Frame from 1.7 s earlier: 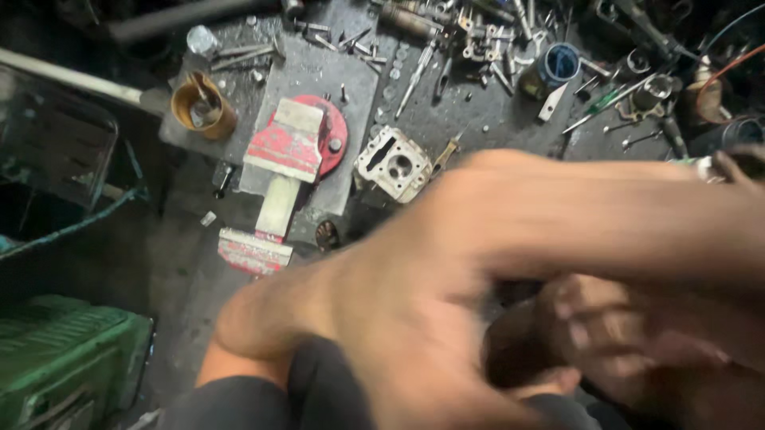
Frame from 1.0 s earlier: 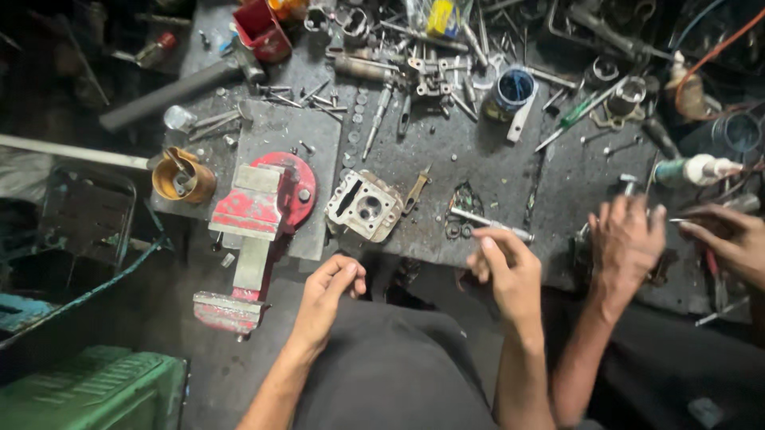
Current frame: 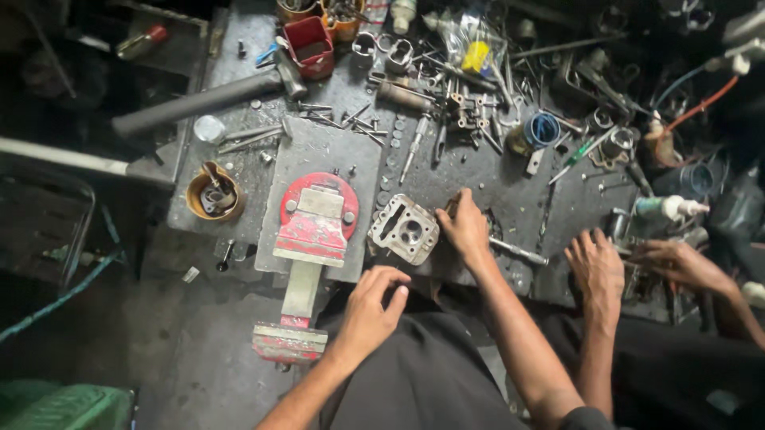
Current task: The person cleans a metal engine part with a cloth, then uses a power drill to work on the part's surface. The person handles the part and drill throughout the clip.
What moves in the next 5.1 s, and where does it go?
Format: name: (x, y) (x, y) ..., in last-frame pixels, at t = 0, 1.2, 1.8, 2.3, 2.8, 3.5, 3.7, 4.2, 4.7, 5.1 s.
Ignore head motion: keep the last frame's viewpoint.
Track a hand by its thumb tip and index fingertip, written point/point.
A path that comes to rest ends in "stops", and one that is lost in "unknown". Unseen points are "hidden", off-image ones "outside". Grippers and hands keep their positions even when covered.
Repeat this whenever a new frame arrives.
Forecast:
aluminium engine cylinder head: (404, 231) (413, 240) (415, 241) (415, 240) (417, 236) (417, 233) (418, 232) (423, 230) stops
left hand: (404, 289)/(404, 279) (414, 236)/(402, 237) (415, 236)/(403, 234) (416, 237)/(405, 231) (415, 229)/(406, 218) (415, 227)/(407, 218) (415, 228)/(405, 222) (427, 229)/(411, 230) stops
right hand: (442, 211)/(460, 200) (431, 251)/(436, 245) (437, 250)/(439, 243) (436, 245)/(438, 237) (439, 248)/(441, 240) (433, 247)/(436, 240) (434, 246)/(440, 240) (438, 237)/(444, 230) stops

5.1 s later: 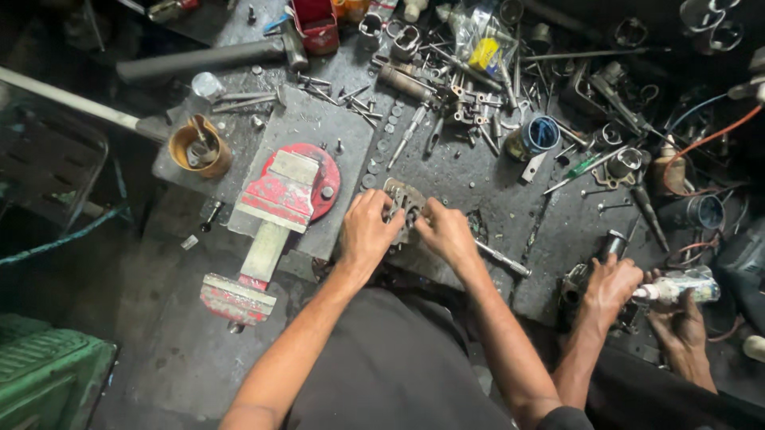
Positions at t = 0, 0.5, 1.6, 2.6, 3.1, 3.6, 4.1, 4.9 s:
flat metal scraper blade: hidden hidden (430, 212) (429, 226) (453, 214) (427, 209) (419, 225) (437, 226)
left hand: (402, 211)/(388, 206) (400, 209)/(380, 182) (401, 205)/(385, 179) (402, 204)/(389, 179) (398, 225)/(371, 183) (401, 232)/(369, 181) (400, 233)/(370, 183) (401, 249)/(387, 194)
right hand: (418, 221)/(427, 216) (417, 223)/(423, 222) (429, 219)/(433, 213) (431, 222)/(433, 214) (444, 214)/(450, 203) (427, 212)/(428, 200) (420, 226)/(422, 216) (436, 229)/(438, 219)

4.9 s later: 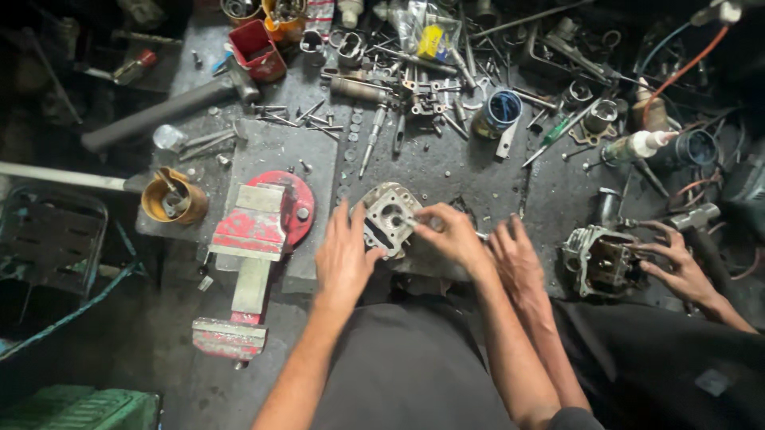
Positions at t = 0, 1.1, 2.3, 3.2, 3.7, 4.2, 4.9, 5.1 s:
aluminium engine cylinder head: (388, 220) (393, 219) (393, 220) (400, 229) (403, 224) (371, 222) stops
flat metal scraper blade: (418, 223) (412, 248) (418, 238) (423, 247) (424, 244) (418, 245) (404, 224) (401, 234)
left hand: (384, 255)/(358, 203) (384, 264)/(375, 204) (384, 263)/(375, 203) (403, 289)/(381, 249) (397, 269)/(402, 196) (389, 255)/(348, 205) (382, 255)/(334, 201) (379, 255)/(334, 202)
right hand: (417, 227)/(418, 216) (413, 240)/(415, 232) (407, 243)/(411, 235) (413, 246)/(415, 237) (417, 246)/(419, 239) (418, 248)/(418, 237) (400, 238)/(399, 230) (400, 240)/(400, 233)

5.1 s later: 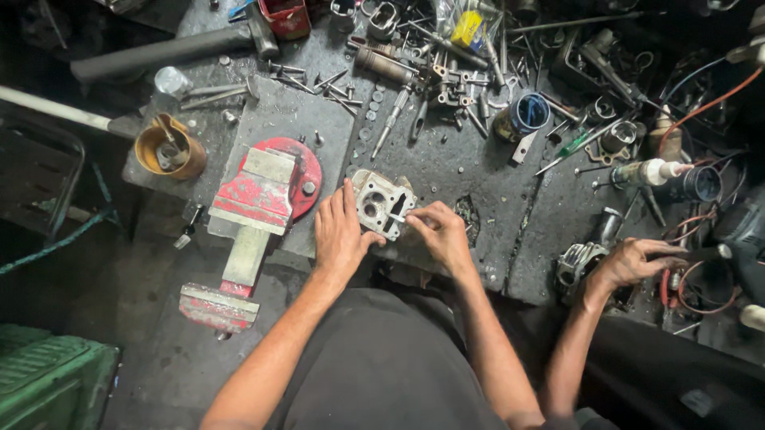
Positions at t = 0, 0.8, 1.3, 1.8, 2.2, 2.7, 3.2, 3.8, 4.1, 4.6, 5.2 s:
flat metal scraper blade: (406, 221) (414, 227) (425, 224) (427, 222) (424, 217) (415, 225) (423, 210) (423, 194) (419, 212) (421, 205) (413, 213)
right hand: (404, 227)/(405, 220) (403, 233)/(404, 225) (415, 225)/(416, 213) (423, 224)/(425, 215) (417, 233)/(416, 222) (419, 225)/(418, 214) (430, 209)/(427, 198) (429, 210)/(426, 201) (426, 212)/(423, 201) (413, 212)/(415, 202) (407, 221)/(405, 209)

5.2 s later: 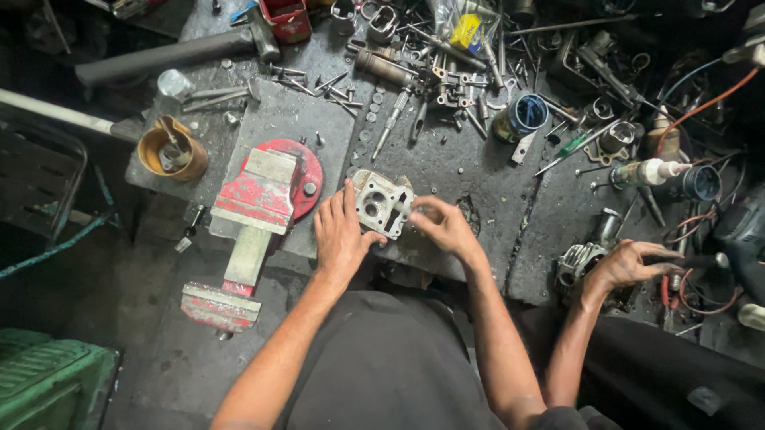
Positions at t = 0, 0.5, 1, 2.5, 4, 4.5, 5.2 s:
flat metal scraper blade: (415, 214) (418, 215) (422, 214) (424, 207) (407, 234) (415, 231) (417, 221)
left hand: (384, 241)/(344, 181) (386, 239)/(346, 180) (412, 210)/(388, 168) (417, 201)/(391, 177) (400, 233)/(385, 189) (403, 229)/(386, 184) (409, 220)/(384, 185)
right hand: (409, 222)/(407, 210) (413, 218)/(417, 209) (414, 218)/(417, 212) (415, 209)/(421, 206) (403, 239)/(407, 233) (407, 237)/(410, 233) (410, 227)/(413, 223)

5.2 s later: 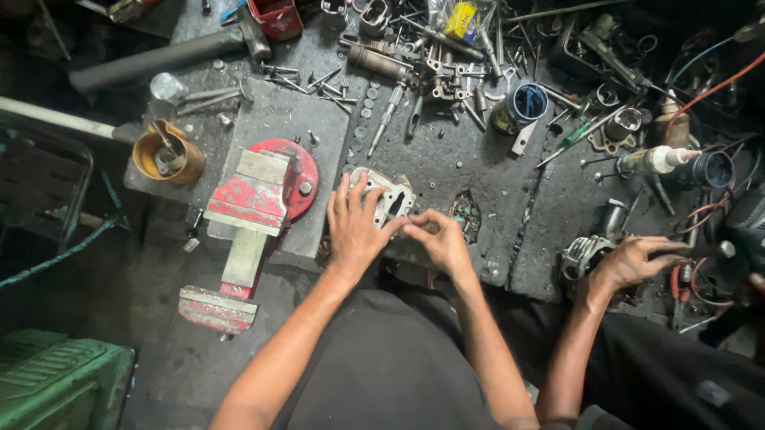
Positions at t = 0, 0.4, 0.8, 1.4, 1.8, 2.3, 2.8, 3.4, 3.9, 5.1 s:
aluminium engine cylinder head: (382, 201) (383, 201) (380, 205) (376, 206) (372, 207) (373, 207) (376, 201) (402, 213) (383, 213) (385, 214)
flat metal scraper blade: (415, 221) (407, 234) (400, 222) (398, 219) (396, 216) (394, 214) (410, 216) (429, 219) hidden hidden
left hand: (405, 220)/(378, 185) (397, 229)/(376, 183) (386, 241)/(363, 180) (380, 242)/(360, 179) (379, 242)/(359, 178) (380, 243)/(357, 180) (391, 237)/(348, 177) (399, 256)/(395, 186) (394, 256)/(350, 200) (396, 257)/(351, 203)
right hand: (407, 227)/(411, 223) (398, 239)/(403, 233) (402, 223)/(403, 210) (386, 215)/(392, 206) (387, 212)/(394, 203) (387, 214)/(396, 206) (397, 218)/(401, 209) (426, 222)/(432, 212) (394, 233)/(399, 221) (395, 238)/(399, 229)

